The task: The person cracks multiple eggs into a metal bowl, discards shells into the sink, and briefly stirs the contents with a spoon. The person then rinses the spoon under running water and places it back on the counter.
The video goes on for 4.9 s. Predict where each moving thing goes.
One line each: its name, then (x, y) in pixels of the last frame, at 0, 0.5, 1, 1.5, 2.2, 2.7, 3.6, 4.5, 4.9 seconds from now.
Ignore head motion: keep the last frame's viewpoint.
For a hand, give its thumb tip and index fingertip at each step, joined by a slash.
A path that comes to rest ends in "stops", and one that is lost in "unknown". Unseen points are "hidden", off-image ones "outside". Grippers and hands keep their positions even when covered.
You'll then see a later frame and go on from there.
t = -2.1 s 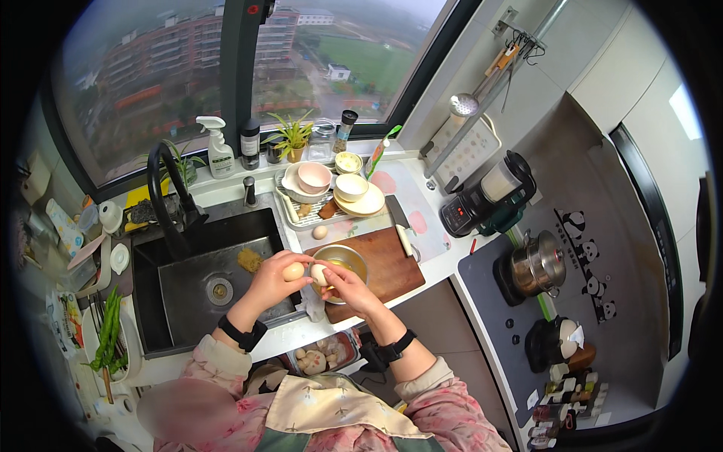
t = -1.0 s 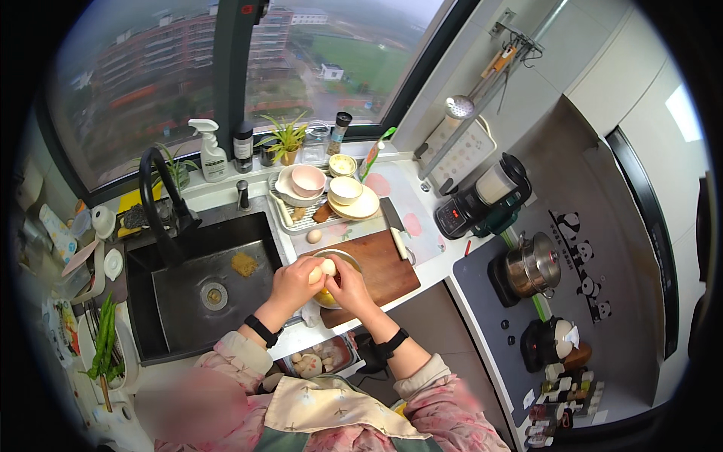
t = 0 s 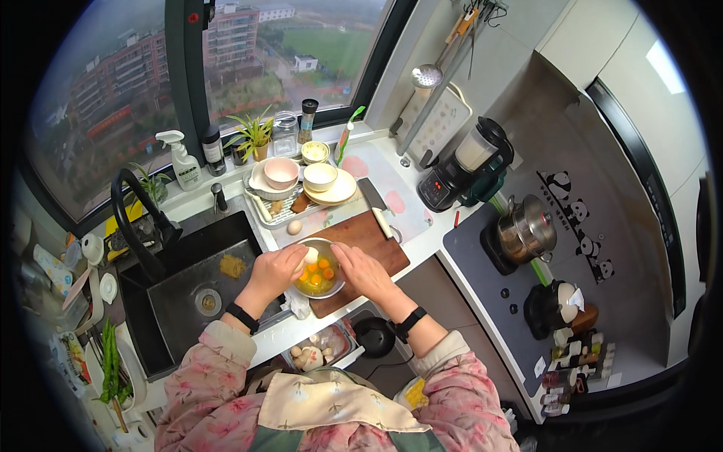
pale egg: (313, 255) (310, 258) (307, 251) (327, 332) (313, 345) hidden hidden hidden hidden
light brown egg: (303, 268) (297, 268) (286, 259) (304, 333) (297, 343) (289, 333) (284, 319) (330, 335) (342, 338)
left hand: (303, 265)/(306, 250) (301, 268)/(303, 255) (302, 261)/(297, 249) (319, 340)/(318, 325) (309, 352)/(307, 337) (304, 338)/(300, 323) (301, 323)/(295, 307) (313, 291)/(314, 285) (315, 290)/(315, 287)
right hand: (344, 269)/(336, 245) (339, 274)/(332, 250) (336, 269)/(337, 246) (335, 343)/(331, 313) (349, 349)/(348, 344) (362, 297)/(363, 293) (361, 294)/(362, 293) (339, 341)/(326, 329) (349, 343)/(339, 329)

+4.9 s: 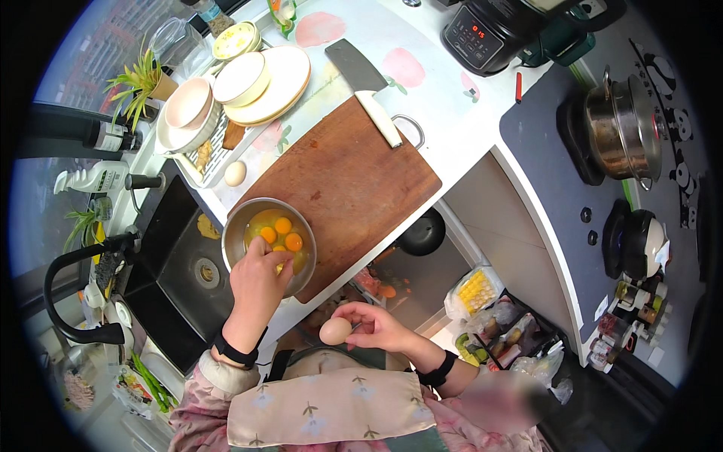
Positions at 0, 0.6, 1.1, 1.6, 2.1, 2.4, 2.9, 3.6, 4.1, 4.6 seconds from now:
light brown egg: (336, 331) (342, 331) (342, 330) (343, 329) (294, 331) (228, 322) (225, 311) (199, 303) (202, 310) (228, 265)
pale beige egg: (235, 173) (235, 173) (235, 173) (235, 173) (235, 173) (235, 173) (235, 173) (249, 167) (259, 164) (293, 230)
left hand: (288, 264)/(285, 259) (290, 259)/(288, 251) (290, 253)/(287, 248) (255, 250)/(253, 249) (209, 301)/(193, 276) (208, 314)/(224, 298) (223, 312)/(226, 297) (198, 304)/(199, 289) (200, 312)/(201, 299) (216, 264)/(229, 253)
right hand: (345, 340)/(331, 316) (352, 341)/(339, 316) (351, 342)/(340, 315) (351, 342)/(341, 314) (301, 343)/(292, 315) (238, 338)/(230, 312) (254, 340)/(244, 315) (248, 176)/(236, 176) (268, 166)/(259, 160) (287, 247)/(286, 206)

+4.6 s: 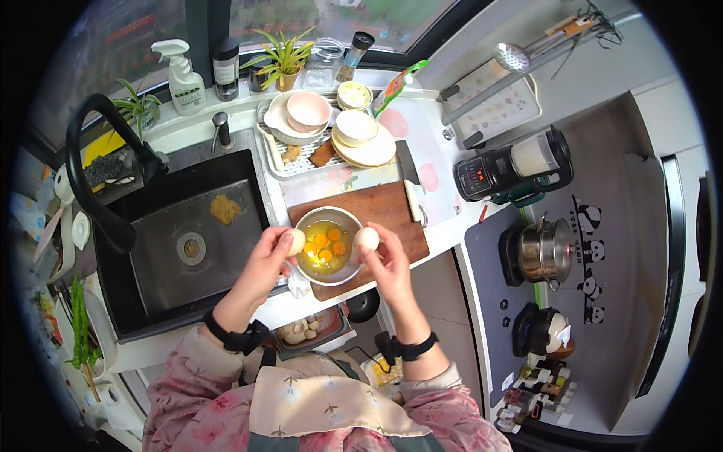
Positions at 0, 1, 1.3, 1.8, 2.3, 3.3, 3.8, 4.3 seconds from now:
light brown egg: (293, 242) (310, 255) (314, 250) (313, 245) (311, 242) (305, 235) (286, 262) (280, 297)
pale beige egg: (367, 238) (337, 249) (334, 239) (336, 235) (333, 234) (336, 228) (335, 304) hidden
left hand: (287, 235)/(295, 234) (330, 263)/(333, 240) (330, 255)/(331, 229) (324, 247)/(330, 224) (312, 243)/(330, 225) (319, 239)/(323, 217) (313, 270)/(306, 243) (279, 275)/(293, 277)
right hand: (363, 246)/(371, 222) (343, 249)/(339, 233) (332, 253)/(340, 228) (341, 248)/(345, 223) (361, 255)/(356, 228) (345, 247)/(351, 222) (330, 311)/(333, 293) (295, 325)/(301, 296)

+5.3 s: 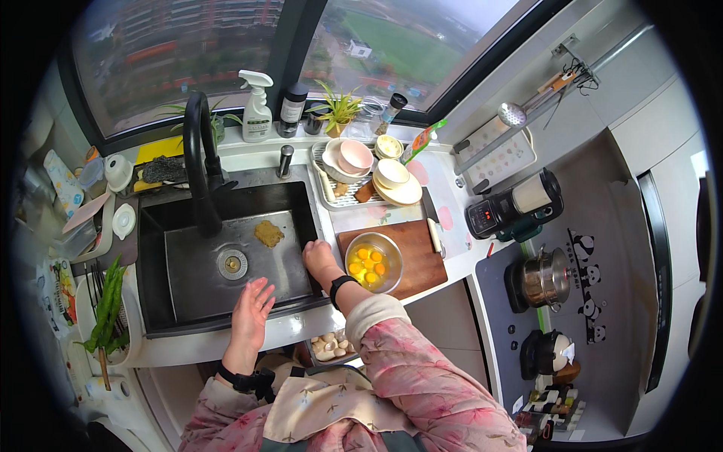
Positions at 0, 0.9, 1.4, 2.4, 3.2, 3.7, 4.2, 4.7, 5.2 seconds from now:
light brown egg: hidden (375, 257) (380, 250) (376, 253) (378, 252) (374, 256) (371, 258) (358, 339) hidden
left hand: (245, 284)/(261, 279) (369, 267)/(373, 247) (378, 260)/(378, 243) (376, 261)/(378, 245) (359, 259)/(372, 247) (358, 263)/(370, 251) (356, 266)/(364, 252) (358, 348)/(360, 335) (275, 323)/(273, 322)
right hand: (307, 257)/(308, 253) (375, 262)/(373, 248) (376, 258)/(375, 242) (373, 261)/(372, 246) (391, 269)/(396, 245) (384, 271)/(386, 248) (373, 269)/(380, 251) (355, 341)/(349, 332) (302, 314)/(303, 291)

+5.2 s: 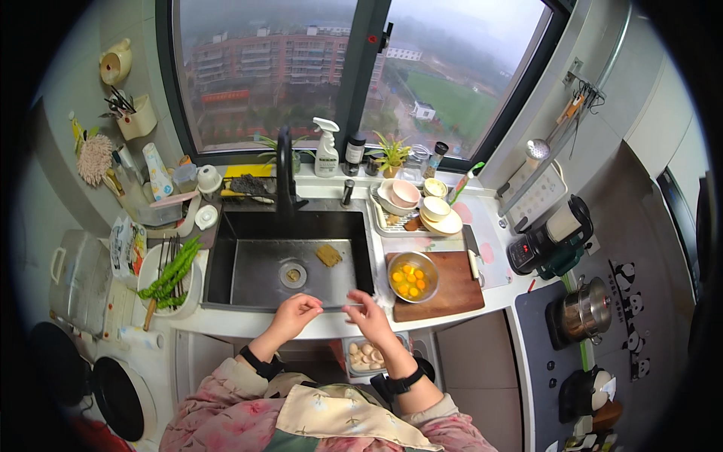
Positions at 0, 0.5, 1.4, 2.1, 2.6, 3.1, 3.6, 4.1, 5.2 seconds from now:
left hand: (319, 311)/(318, 310) (251, 264)/(264, 269) (287, 249)/(293, 251) (294, 245)/(302, 253) (287, 241)/(299, 248) (291, 239)/(298, 243) (288, 234)/(283, 243) (276, 248)/(273, 253) (277, 287)/(273, 273)
right hand: (345, 309)/(349, 294) (313, 213)/(322, 198) (296, 232)/(300, 227) (291, 239)/(278, 245) (284, 238)/(279, 245) (300, 226)/(303, 231) (290, 220)/(294, 219) (289, 216)/(296, 215) (306, 291)/(311, 280)

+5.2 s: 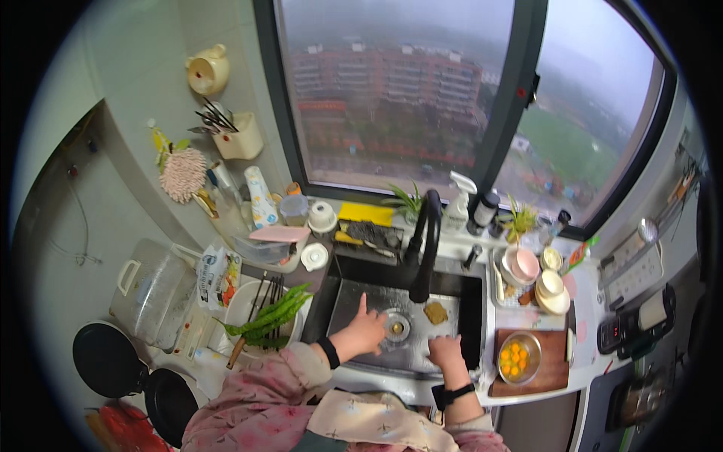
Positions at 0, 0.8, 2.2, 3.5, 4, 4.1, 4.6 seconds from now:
metal spoon: hidden hidden hidden (490, 402) (520, 392) (520, 388) (517, 383)
left hand: (386, 350)/(384, 335) (282, 167)/(278, 160) (235, 132)/(235, 126) (451, 397)/(461, 380) (455, 345)/(463, 341) (453, 340)/(460, 336) (458, 321)/(463, 319)
right hand: (411, 354)/(418, 342) (397, 345)/(402, 332) (389, 367)/(396, 356) (496, 408)/(483, 407) (517, 402)/(519, 393) (516, 397)/(517, 388) (515, 388)/(517, 382)

